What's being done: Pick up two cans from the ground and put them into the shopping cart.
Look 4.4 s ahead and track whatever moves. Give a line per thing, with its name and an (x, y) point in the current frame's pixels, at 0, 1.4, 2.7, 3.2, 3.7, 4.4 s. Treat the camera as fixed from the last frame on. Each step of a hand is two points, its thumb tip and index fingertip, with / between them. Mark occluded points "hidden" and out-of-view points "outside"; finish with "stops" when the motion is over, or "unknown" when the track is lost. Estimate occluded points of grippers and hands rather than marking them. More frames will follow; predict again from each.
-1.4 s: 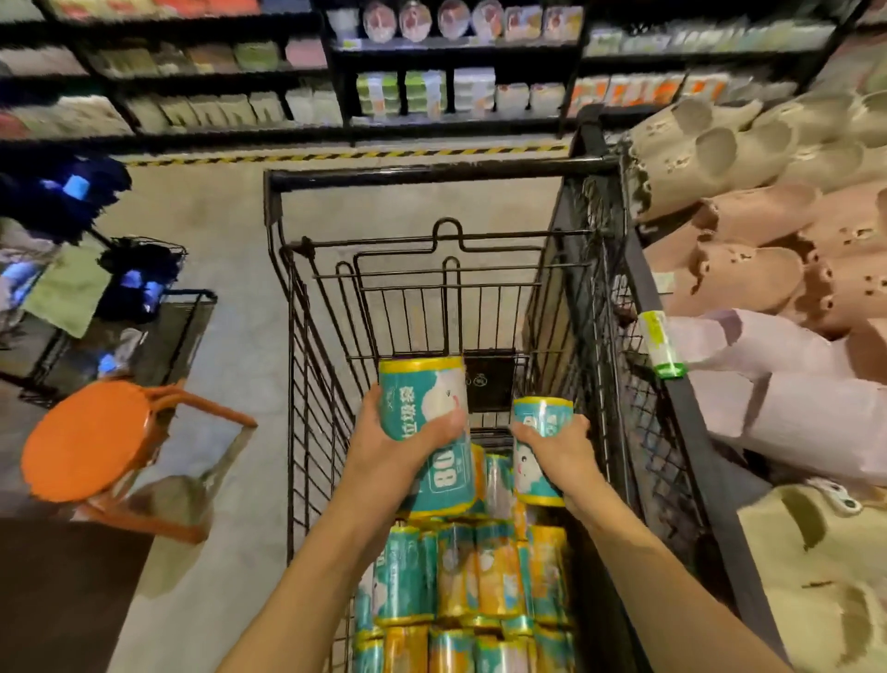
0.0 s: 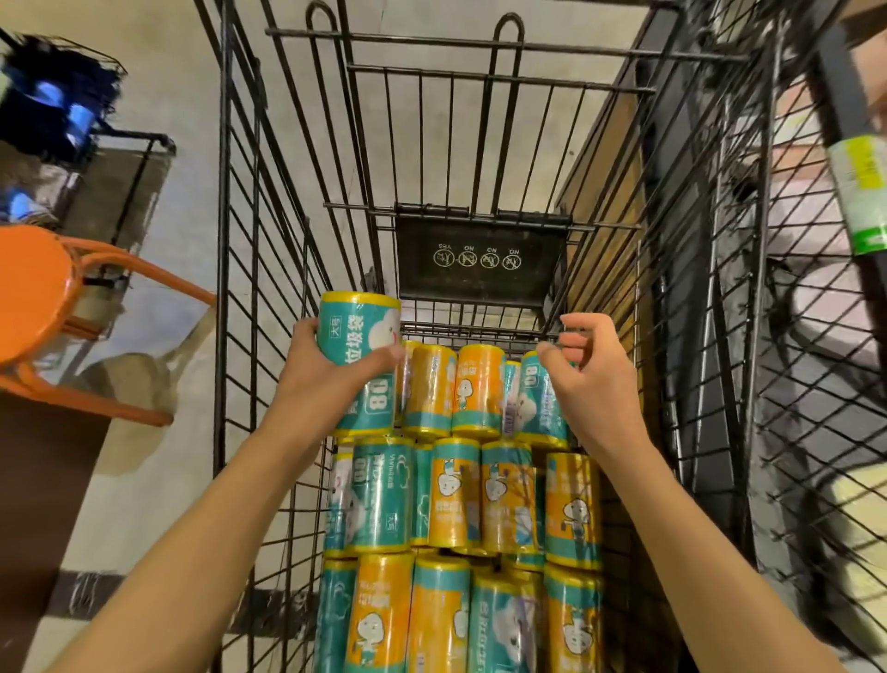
large teal can with yellow rims: (360, 365) (318, 378) hidden hidden hidden hidden
left hand: (399, 352)/(351, 324) (382, 413)/(392, 359) unknown
right hand: (542, 343)/(560, 319) (493, 404)/(492, 371) unknown

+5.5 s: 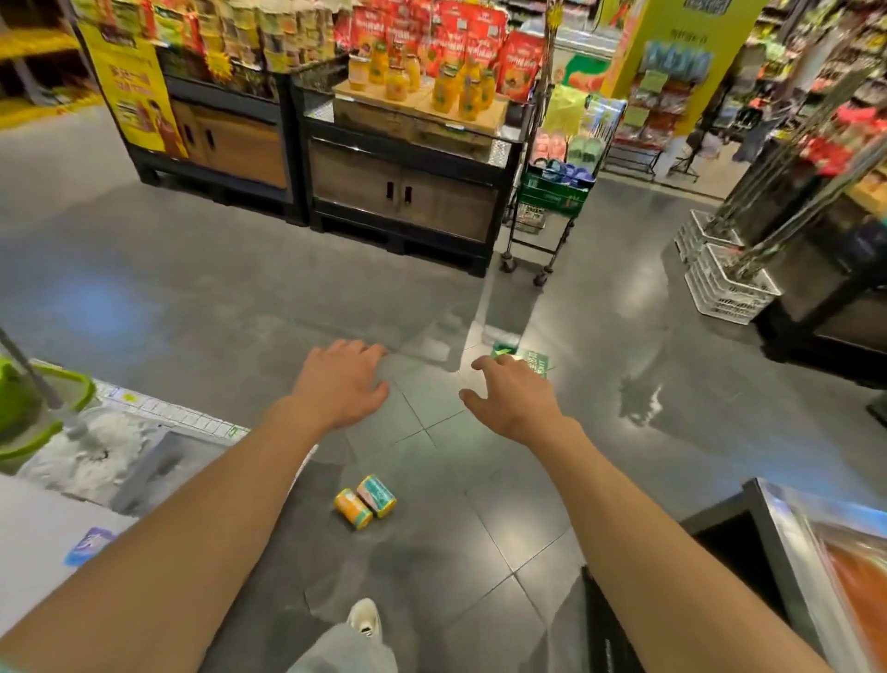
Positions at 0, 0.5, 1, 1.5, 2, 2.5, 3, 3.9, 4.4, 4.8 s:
orange can with teal band: (353, 509) (353, 509) (353, 509) (353, 509) (353, 509) (353, 509) (353, 508) (341, 494) (301, 429) (167, 344)
teal can with white label: (377, 495) (377, 495) (377, 495) (377, 495) (377, 495) (377, 494) (380, 487) (384, 462) (351, 391) (265, 292)
left hand: (387, 381)/(380, 350) (340, 320)/(331, 303) (347, 336)/(328, 329) (346, 439)/(331, 434) (344, 492)/(329, 487) (346, 496)/(331, 491) (350, 499)/(334, 500) (349, 480)/(336, 488) (315, 402)/(291, 414) (196, 292)/(152, 322)
right hand: (463, 388)/(476, 362) (399, 303)/(404, 287) (381, 322)/(373, 311) (367, 421)/(362, 408) (366, 476)/(360, 461) (367, 497)/(368, 478) (370, 492)/(380, 478) (373, 466)/(379, 451) (339, 393)/(342, 376) (243, 295)/(240, 276)

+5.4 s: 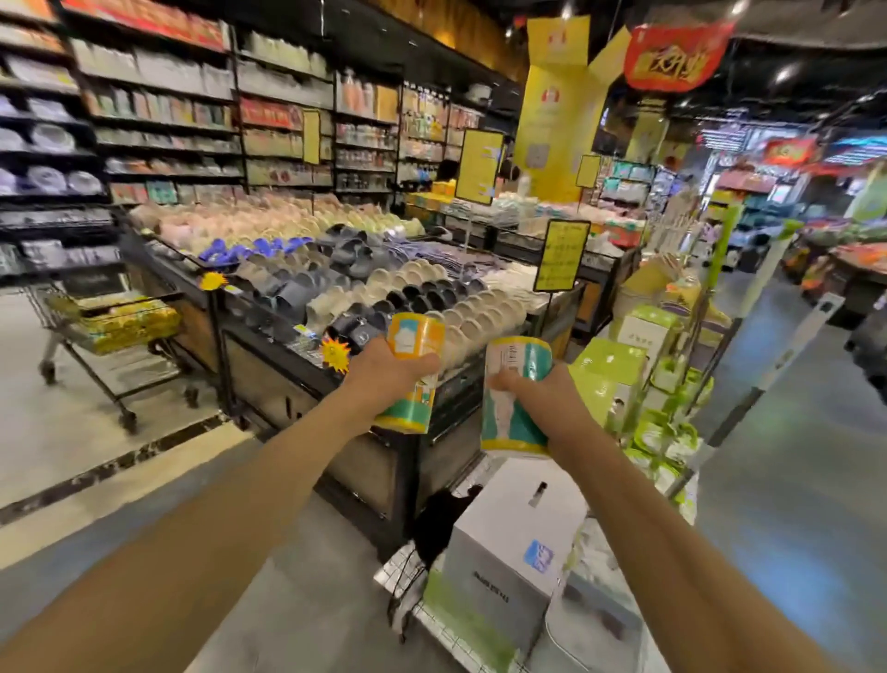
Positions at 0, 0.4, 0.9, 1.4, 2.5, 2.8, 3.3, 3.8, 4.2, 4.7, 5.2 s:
orange can with teal band: (410, 372) (223, 312) (121, 278) (105, 238) (65, 215) (65, 205) (52, 211) (53, 236) (61, 249) (53, 267) (50, 283)
teal can with white label: (516, 395) (315, 307) (206, 263) (182, 230) (114, 196) (111, 191) (91, 196) (90, 219) (99, 230) (98, 265) (99, 287)
left hand: (444, 355)/(412, 350) (250, 288)/(220, 293) (143, 260)/(119, 266) (121, 219)/(94, 223) (76, 201)/(55, 204) (76, 192)/(55, 194) (61, 199)/(44, 202) (62, 222)/(43, 227) (69, 235)/(54, 239) (63, 250)/(50, 261) (61, 267)/(46, 276)
right hand: (483, 376)/(513, 368) (286, 299)/(328, 292) (177, 259)/(205, 256) (157, 227)/(178, 223) (96, 195)/(113, 196) (94, 190)/(110, 193) (78, 198)/(95, 199) (80, 222)/(96, 223) (90, 236)/(103, 234) (89, 269)/(107, 270) (87, 290)/(111, 291)

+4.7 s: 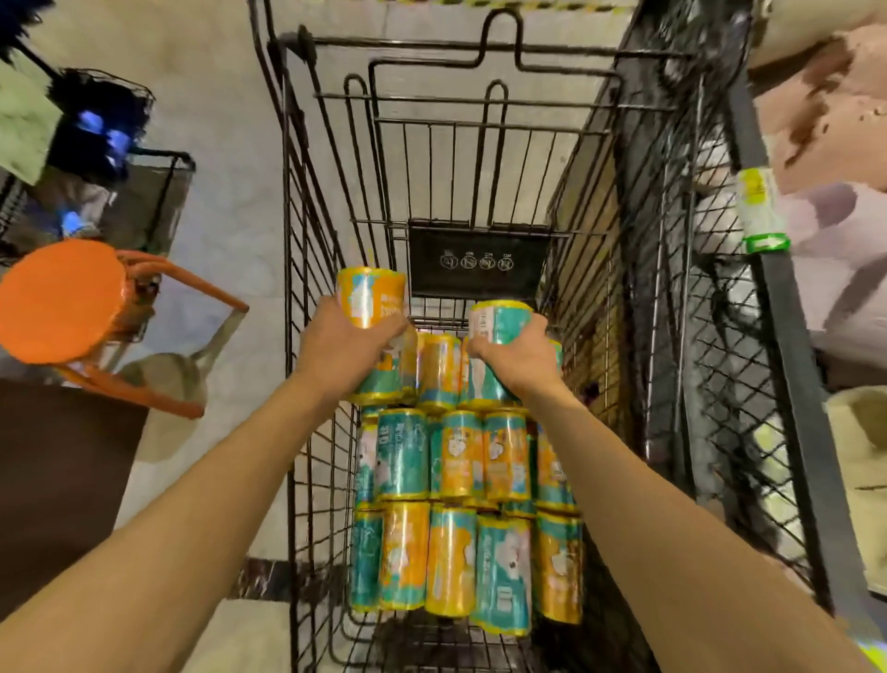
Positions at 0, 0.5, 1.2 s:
orange can with teal band: (374, 334) (363, 350) (391, 353)
teal can with white label: (496, 354) (473, 373) (462, 372)
left hand: (411, 317)/(373, 314) (394, 339)/(358, 330) (425, 339)/(384, 339)
right hand: (471, 341)/(523, 323) (446, 353)/(503, 343) (480, 335)/(517, 313)

